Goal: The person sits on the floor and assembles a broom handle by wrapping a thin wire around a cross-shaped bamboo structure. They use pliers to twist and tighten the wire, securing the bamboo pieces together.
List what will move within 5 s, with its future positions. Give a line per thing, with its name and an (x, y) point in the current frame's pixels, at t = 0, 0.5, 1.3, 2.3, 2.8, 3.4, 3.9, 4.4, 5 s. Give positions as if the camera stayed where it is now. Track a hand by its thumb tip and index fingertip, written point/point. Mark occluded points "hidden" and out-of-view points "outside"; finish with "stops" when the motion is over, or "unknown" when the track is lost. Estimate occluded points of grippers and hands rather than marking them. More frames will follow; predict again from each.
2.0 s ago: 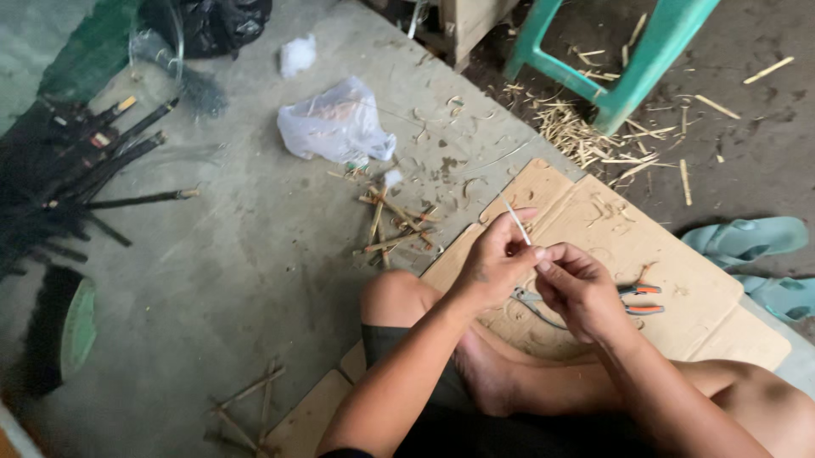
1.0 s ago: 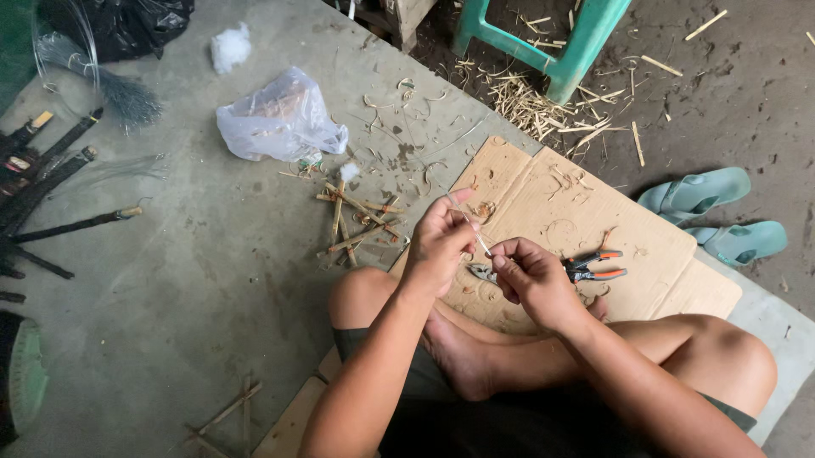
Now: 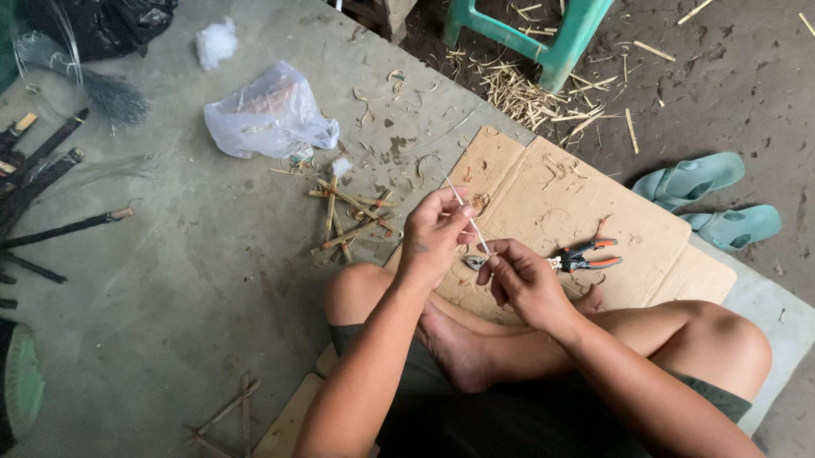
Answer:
thin silver wire: (475, 229) (482, 254) (480, 234) (483, 240) (479, 240) (485, 238) (485, 250) (493, 240) (476, 238)
thin silver wire strands: (475, 229) (482, 254) (478, 234) (481, 238) (478, 240) (479, 232) (467, 244) (465, 240) (432, 252)
left hand: (469, 209)/(467, 194) (483, 239)/(479, 211) (483, 244)/(485, 208) (486, 242)/(479, 231) (485, 245)/(479, 230) (474, 215)/(474, 205) (439, 189)/(460, 187) (443, 192)/(445, 176) (427, 183)/(450, 184)
right hand: (494, 260)/(481, 252) (493, 258)/(483, 260) (489, 266)/(482, 259) (489, 263)/(482, 255) (489, 263)/(482, 256) (498, 268)/(488, 251) (491, 262)/(481, 257) (496, 256)/(488, 250) (472, 274)/(464, 267)

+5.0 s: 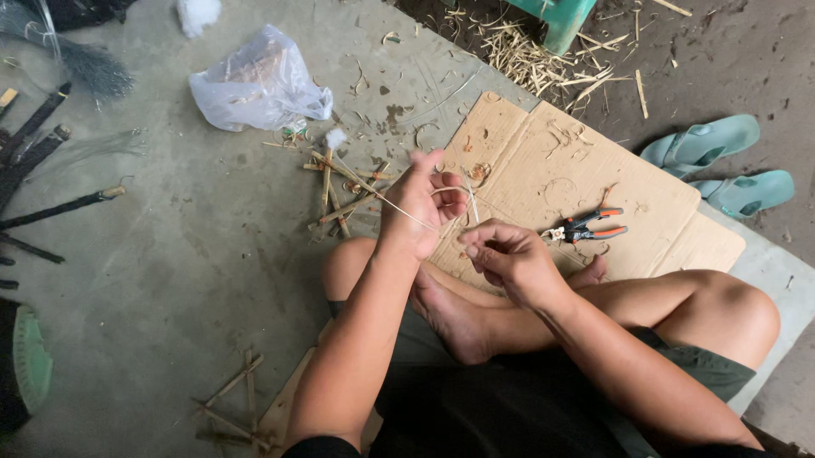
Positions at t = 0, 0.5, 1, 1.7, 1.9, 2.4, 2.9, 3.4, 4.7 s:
thin silver wire: (472, 210) (484, 210) (475, 219) (491, 212) (479, 223) (478, 216) (483, 220) (509, 218) (547, 188)
thin silver wire strands: (427, 226) (455, 222) (472, 243) (472, 229) (477, 229) (478, 247) (475, 244) (469, 237) (502, 233)
left hand: (419, 153)/(444, 153) (430, 188)/(436, 180) (464, 208)/(467, 201) (461, 208)/(470, 201) (467, 213)/(476, 214) (484, 217)/(471, 200) (478, 210)/(469, 208) (458, 208)/(460, 210) (502, 222)/(509, 213)
right hand: (468, 247)/(460, 241) (491, 220)/(482, 212) (480, 233)/(472, 227) (490, 222)/(485, 221) (484, 227)/(479, 219) (476, 242)/(475, 228) (481, 241)/(474, 238) (494, 225)/(498, 222) (549, 184)/(544, 168)

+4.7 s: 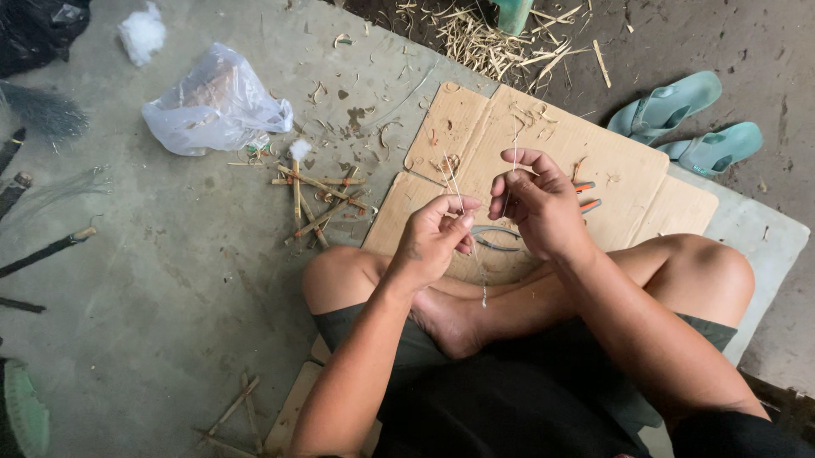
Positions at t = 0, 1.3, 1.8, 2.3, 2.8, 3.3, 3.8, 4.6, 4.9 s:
triangular bamboo stick frame: (316, 202) (316, 202) (327, 191) (284, 171) (315, 119) (372, 110) (382, 129) (387, 135) (373, 136)
thin silver wire: (512, 178) (565, 7) (516, 38) (465, 70) (410, 104) (481, 111) (486, 120) (478, 130) (470, 141)
thin silver wire strands: (467, 229) (492, 214) (526, 205) stops
left hand: (472, 216)/(479, 207) (534, 250)/(532, 221) (355, 203)/(350, 196) (327, 170)/(329, 167) (388, 112)/(396, 114) (459, 111)/(445, 104) (469, 121)/(459, 111) (468, 132)/(460, 121) (456, 149)/(450, 137)
right hand: (513, 174)/(507, 158) (583, 52)/(569, 59) (590, 69)/(578, 81) (511, 151)/(498, 157) (497, 134)/(490, 127) (484, 137)/(473, 122) (489, 139)/(472, 133) (481, 143)/(468, 149) (474, 157)/(464, 158)

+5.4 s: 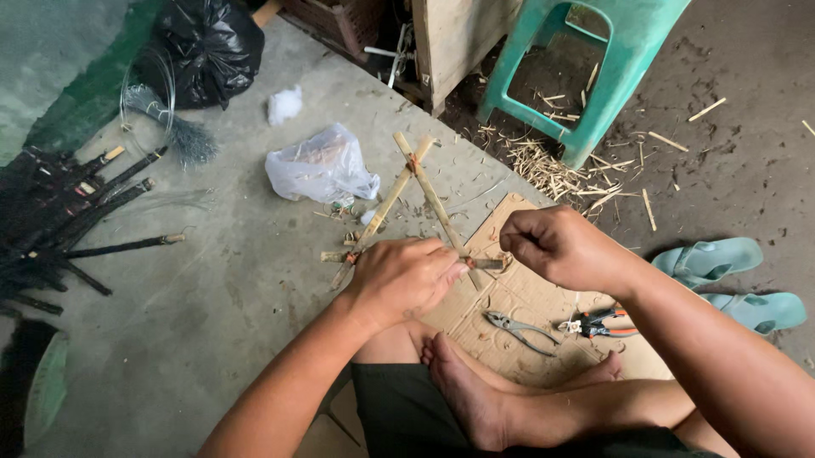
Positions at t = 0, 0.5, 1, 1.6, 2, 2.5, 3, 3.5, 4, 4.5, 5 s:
triangular bamboo stick frame: (410, 226) (401, 217) (400, 229) (414, 269) (413, 287) (396, 277) (392, 281) (388, 290) (385, 311) (391, 310) (400, 320)
thin silver wire: (490, 256) (466, 242) (459, 257) (461, 283) (463, 308) (454, 278) (451, 265) (442, 260) (437, 266) stops
left hand: (463, 270)/(450, 266) (457, 244)/(444, 244) (456, 236)/(450, 237) (454, 276)/(453, 279) (459, 324)/(444, 330) (452, 287)/(436, 287) (447, 263)/(436, 261) (437, 266)/(428, 257) (435, 272)/(431, 264) (431, 275)/(428, 262) (427, 277)/(417, 252)
right hand: (515, 246)/(512, 251) (481, 258)/(472, 254) (467, 280)/(461, 270) (469, 296)/(457, 289) (483, 304)/(470, 298) (472, 293)/(464, 283) (458, 274)/(462, 270) (446, 272)/(455, 264) (450, 276)/(445, 266) (441, 275)/(447, 275) (438, 273)/(444, 274)

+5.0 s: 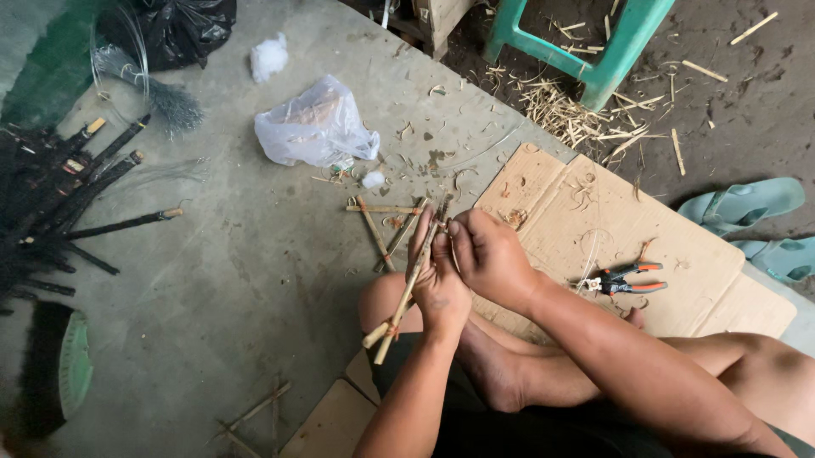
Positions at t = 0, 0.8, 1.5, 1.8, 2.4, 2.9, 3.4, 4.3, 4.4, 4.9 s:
triangular bamboo stick frame: (411, 282) (420, 276) (422, 286) (425, 282) (415, 275) (386, 245) (384, 238) (410, 245) (409, 247) (401, 255)
grey metal pliers: (517, 282) (517, 282) (517, 282) (517, 282) (517, 282) (537, 305) (589, 258) (498, 248) (496, 248) (492, 253)
thin silver wire: (444, 225) (454, 220) (473, 236) (468, 228) (460, 223) (464, 246) (461, 244) (479, 250) (477, 250) (455, 217)
left hand: (439, 236)/(428, 208) (445, 231)/(439, 196) (451, 239)/(451, 206) (451, 239)/(449, 204) (449, 233)/(445, 202) (416, 201)/(411, 173) (418, 202)/(416, 169) (435, 218)/(438, 180) (436, 217)/(438, 182) (443, 216)/(437, 190)
right hand: (452, 231)/(458, 232) (473, 221)/(477, 215) (484, 234)/(484, 246) (475, 248)/(480, 233) (471, 224)/(468, 240) (547, 327)/(561, 304) (585, 275)/(587, 264) (513, 261)/(493, 229) (512, 259)/(496, 232) (506, 259)/(487, 208)

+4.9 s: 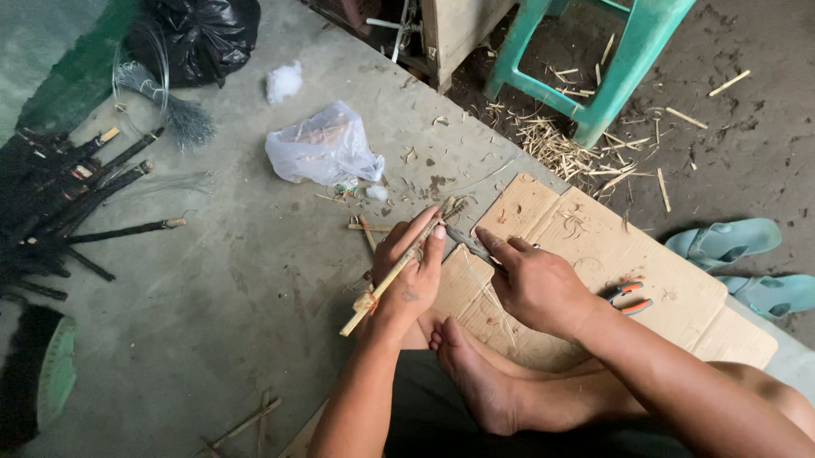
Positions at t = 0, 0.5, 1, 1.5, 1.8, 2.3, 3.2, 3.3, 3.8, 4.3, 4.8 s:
triangular bamboo stick frame: (400, 265) (392, 277) (389, 279) (387, 276) (392, 281) (400, 282) (413, 275) (413, 274) (404, 272) (401, 275) (407, 282)
grey metal pliers: (481, 252) (476, 254) (474, 257) (473, 257) (478, 279) (492, 302) (494, 261) (493, 261) stops
thin silver wire: (451, 233) (440, 233) (438, 238) (435, 238) (442, 249) (457, 254) (458, 240) (458, 239) (452, 240) stops
left hand: (440, 230)/(435, 207) (424, 230)/(425, 210) (422, 233)/(422, 214) (424, 233)/(418, 216) (431, 240)/(426, 224) (447, 248)/(444, 229) (452, 239)/(447, 220) (452, 238)/(447, 220) (444, 236)/(439, 219) stops
right hand: (498, 275)/(481, 226) (499, 282)/(484, 224) (495, 284)/(481, 225) (506, 279)/(480, 225) (491, 302)/(471, 272) (502, 329)/(460, 325) (526, 284)/(497, 232) (524, 286)/(496, 234) (522, 286)/(497, 232) stops

